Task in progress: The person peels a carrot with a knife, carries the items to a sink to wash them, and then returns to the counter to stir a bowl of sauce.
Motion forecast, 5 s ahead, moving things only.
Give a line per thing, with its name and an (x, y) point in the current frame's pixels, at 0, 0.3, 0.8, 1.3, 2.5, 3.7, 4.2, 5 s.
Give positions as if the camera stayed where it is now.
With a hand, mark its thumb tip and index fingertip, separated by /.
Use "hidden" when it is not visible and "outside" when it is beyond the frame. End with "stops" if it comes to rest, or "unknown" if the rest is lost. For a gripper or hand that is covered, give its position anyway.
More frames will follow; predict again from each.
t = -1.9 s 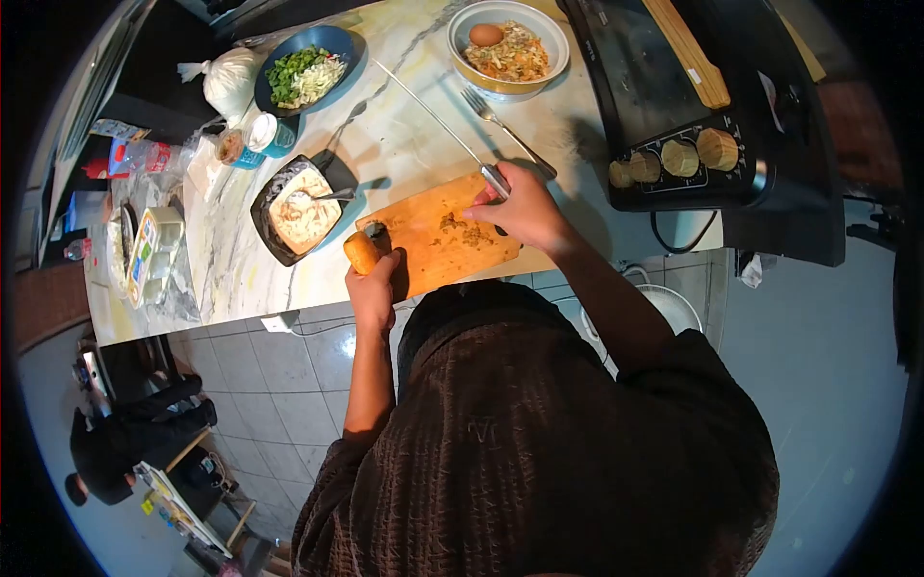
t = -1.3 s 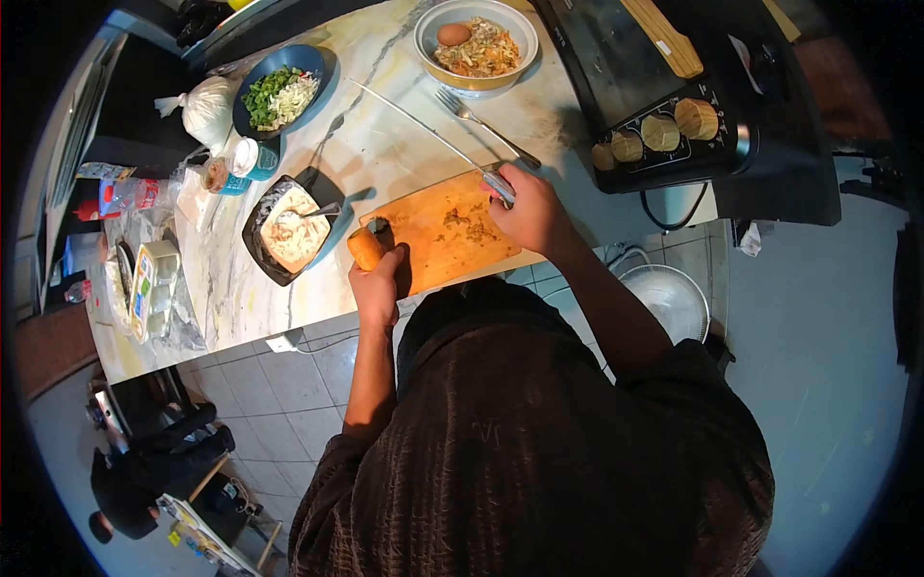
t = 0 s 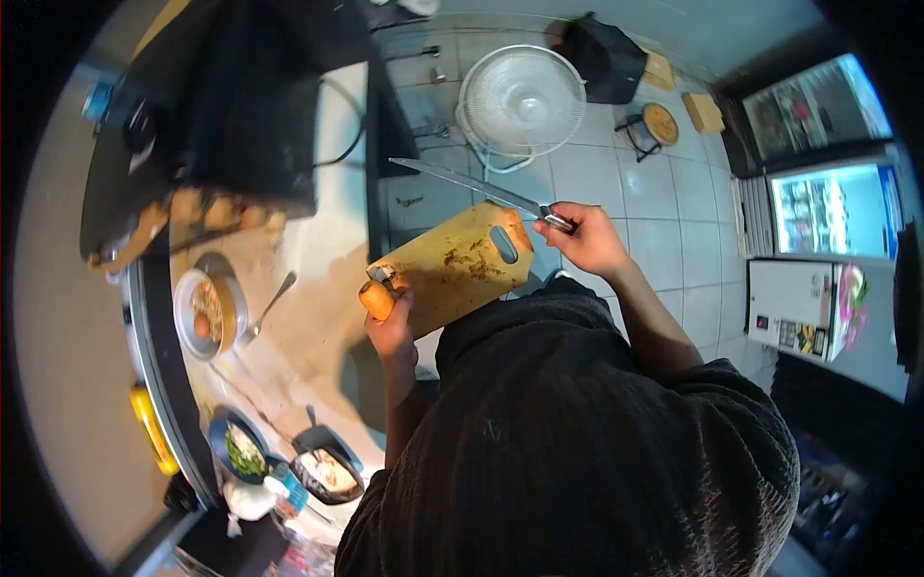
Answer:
peeled carrot: (377, 300) (539, 219) (768, 235) (799, 295) (791, 438) (773, 498) (764, 515) (759, 528)
wooden cutting board: (450, 268) (602, 229) (768, 280) (792, 331) (778, 455) (762, 509) (755, 525) (751, 537)
long steel kitchen knife: (488, 189) (674, 198) (800, 304) (803, 364) (775, 479) (764, 522) (751, 539) (747, 550)
left hand: (405, 293)/(397, 286) (564, 229)/(556, 214) (767, 253)/(765, 248) (795, 308)/(795, 305) (787, 443)/(787, 441) (769, 503)/(767, 503) (761, 520)/(758, 520) (757, 532)/(754, 532)
right hand: (539, 229)/(550, 231) (692, 248)/(690, 252) (792, 330)/(785, 334) (796, 368)/(787, 377) (775, 475)/(768, 478) (759, 525)/(758, 526) (750, 539)/(747, 540) (744, 554)/(742, 554)

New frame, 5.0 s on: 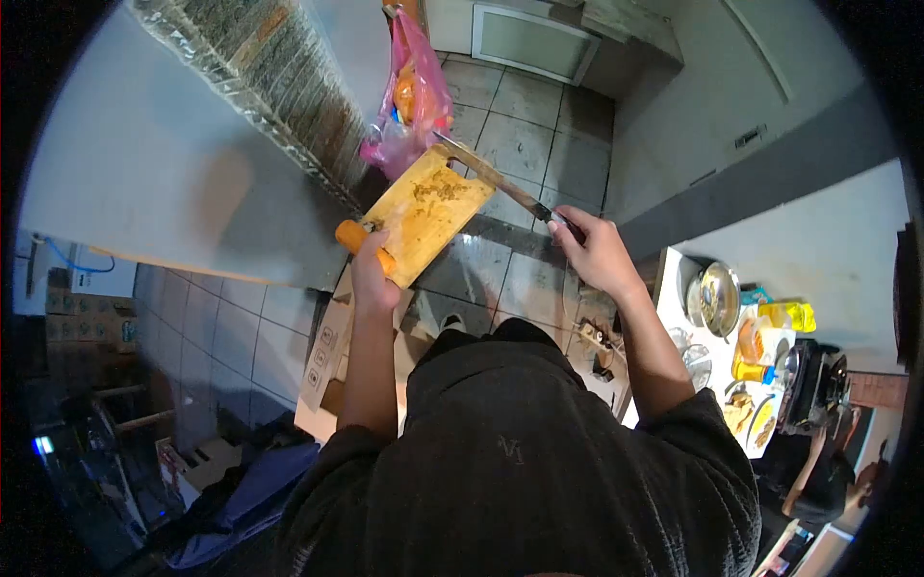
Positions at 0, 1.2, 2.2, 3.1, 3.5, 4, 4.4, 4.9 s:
peeled carrot: (360, 242) (373, 161) (361, 186) (358, 183) (362, 185) (365, 189) (360, 188) (419, 104)
wooden cutting board: (424, 212) (412, 127) (398, 146) (393, 145) (399, 148) (402, 149) (405, 151) (473, 98)
long steel kitchen knife: (502, 183) (427, 74) (425, 85) (429, 106) (428, 99) (421, 104) (454, 81) (562, 61)
left hand: (384, 232)/(392, 217) (390, 144)/(388, 147) (375, 170)/(375, 174) (377, 165)/(375, 170) (381, 169)/(380, 174) (384, 171)/(383, 175) (383, 177)/(379, 180) (442, 107)/(433, 107)
right hand: (558, 224)/(557, 211) (460, 65)/(448, 64) (458, 73)/(449, 74) (474, 98)/(463, 97) (467, 94)/(458, 94) (456, 90)/(448, 90) (494, 76)/(492, 77) (578, 82)/(580, 83)

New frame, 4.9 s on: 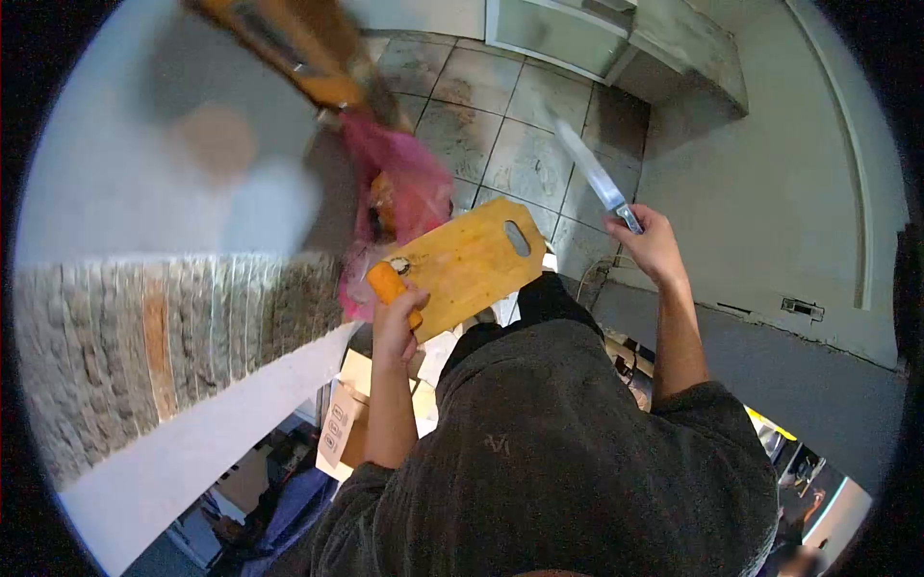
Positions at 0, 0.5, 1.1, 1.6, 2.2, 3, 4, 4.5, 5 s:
peeled carrot: (390, 287) (476, 122) outside outside (288, 18) (259, 60) (239, 32) (234, 43) (238, 43)
wooden cutting board: (462, 267) (511, 132) outside (366, 1) (309, 25) (293, 67) (285, 50) stops
long steel kitchen knife: (598, 176) (662, 85) outside outside outside outside outside outside outside
left hand: (420, 293)/(409, 285) (505, 122)/(500, 123) outside outside (296, 4)/(294, 12) (265, 49)/(263, 60) (248, 23)/(247, 30) (241, 34)/(241, 42) (245, 34)/(244, 41)
right hand: (612, 225)/(616, 216) (679, 126)/(675, 144) (614, 28)/(603, 30) outside outside outside outside outside outside

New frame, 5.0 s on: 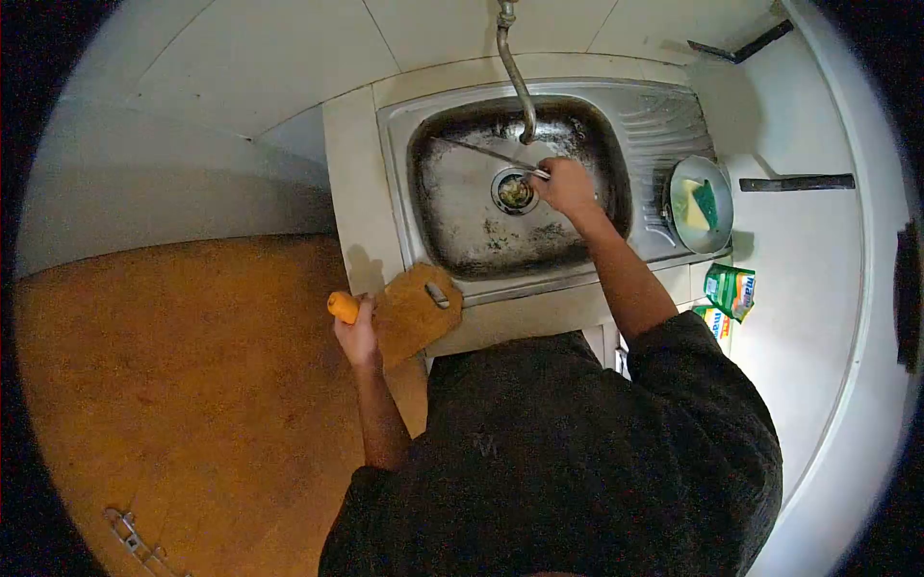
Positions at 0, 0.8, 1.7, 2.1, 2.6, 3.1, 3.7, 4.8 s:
peeled carrot: (345, 307) (365, 288) (348, 322) (348, 327) (456, 213) (521, 160) stops
long steel kitchen knife: (498, 156) (519, 168) (513, 171) (472, 154) (614, 209) (655, 254) stops
left hand: (366, 297)/(360, 298) (391, 279)/(383, 281) (370, 313)/(365, 317) (369, 315)/(364, 321) (461, 193)/(466, 200) (518, 140)/(528, 148) (517, 146)/(516, 143) (505, 141)/(503, 152)
right hand: (528, 180)/(539, 169) (547, 184)/(551, 170) (546, 188)/(553, 183) (505, 160)/(510, 158) (628, 250)/(632, 241) (654, 300)/(663, 283) (566, 188)/(571, 176) (526, 149)/(506, 156)

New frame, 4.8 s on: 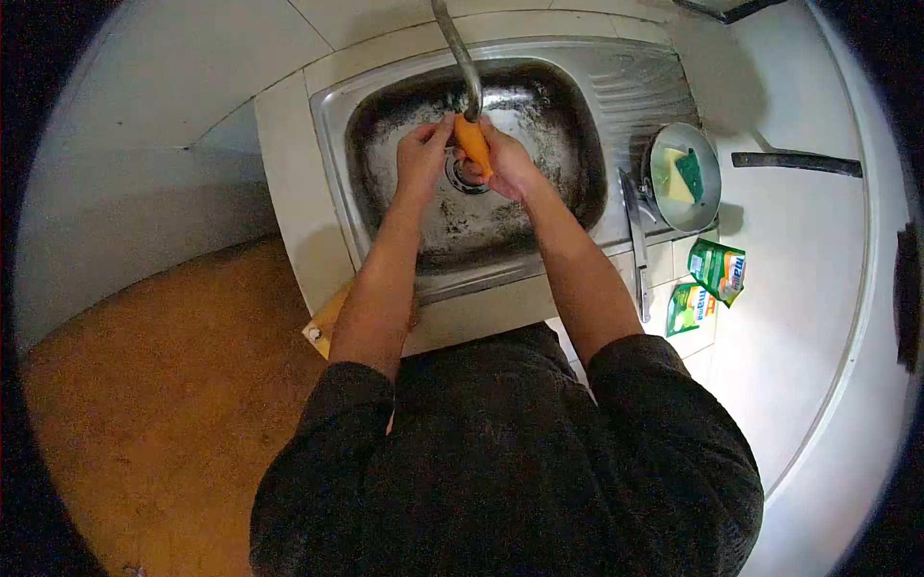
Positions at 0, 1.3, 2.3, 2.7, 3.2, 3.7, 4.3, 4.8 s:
peeled carrot: (474, 146) (436, 134) (444, 139) (461, 135) (480, 130) (480, 133) (471, 133) (461, 136)
left hand: (451, 118)/(452, 129) (422, 142)/(407, 124) (433, 147)/(422, 125) (453, 141)/(437, 118) (456, 128)/(452, 111) (459, 131)/(452, 114) (456, 128)/(448, 118) (450, 136)/(440, 122)
right hand: (478, 124)/(454, 135) (475, 129)/(460, 123) (472, 131)/(464, 126) (493, 131)/(487, 123) (512, 127)/(503, 119) (516, 129)/(502, 127) (468, 143)/(473, 135) (463, 151)/(461, 143)

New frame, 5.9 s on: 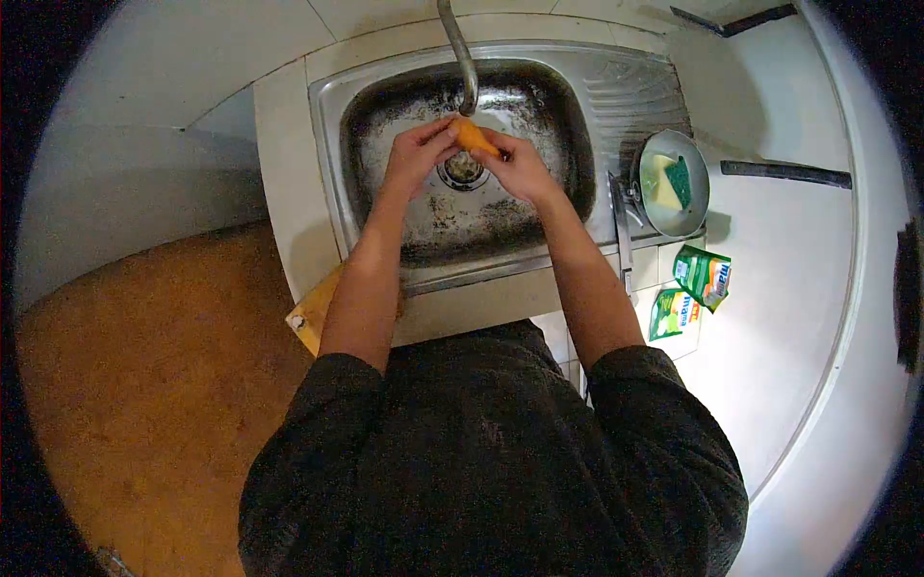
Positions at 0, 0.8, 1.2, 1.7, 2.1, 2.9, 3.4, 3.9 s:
peeled carrot: (475, 138) (475, 135) (471, 136) (468, 140) (457, 134) (446, 125) (447, 126) (454, 132)
left hand: (454, 128)/(454, 120) (453, 128)/(454, 118) (451, 127)/(452, 117) (459, 133)/(458, 115) (445, 124)/(445, 108) (432, 125)/(432, 118) (433, 126)/(444, 130) (444, 128)/(447, 129)
right hand: (474, 157)/(476, 133) (473, 151)/(475, 127) (472, 152)/(474, 129) (484, 127)/(466, 151) (460, 120)/(448, 134) (468, 115)/(468, 106) (454, 125)/(466, 99) (460, 120)/(467, 99)

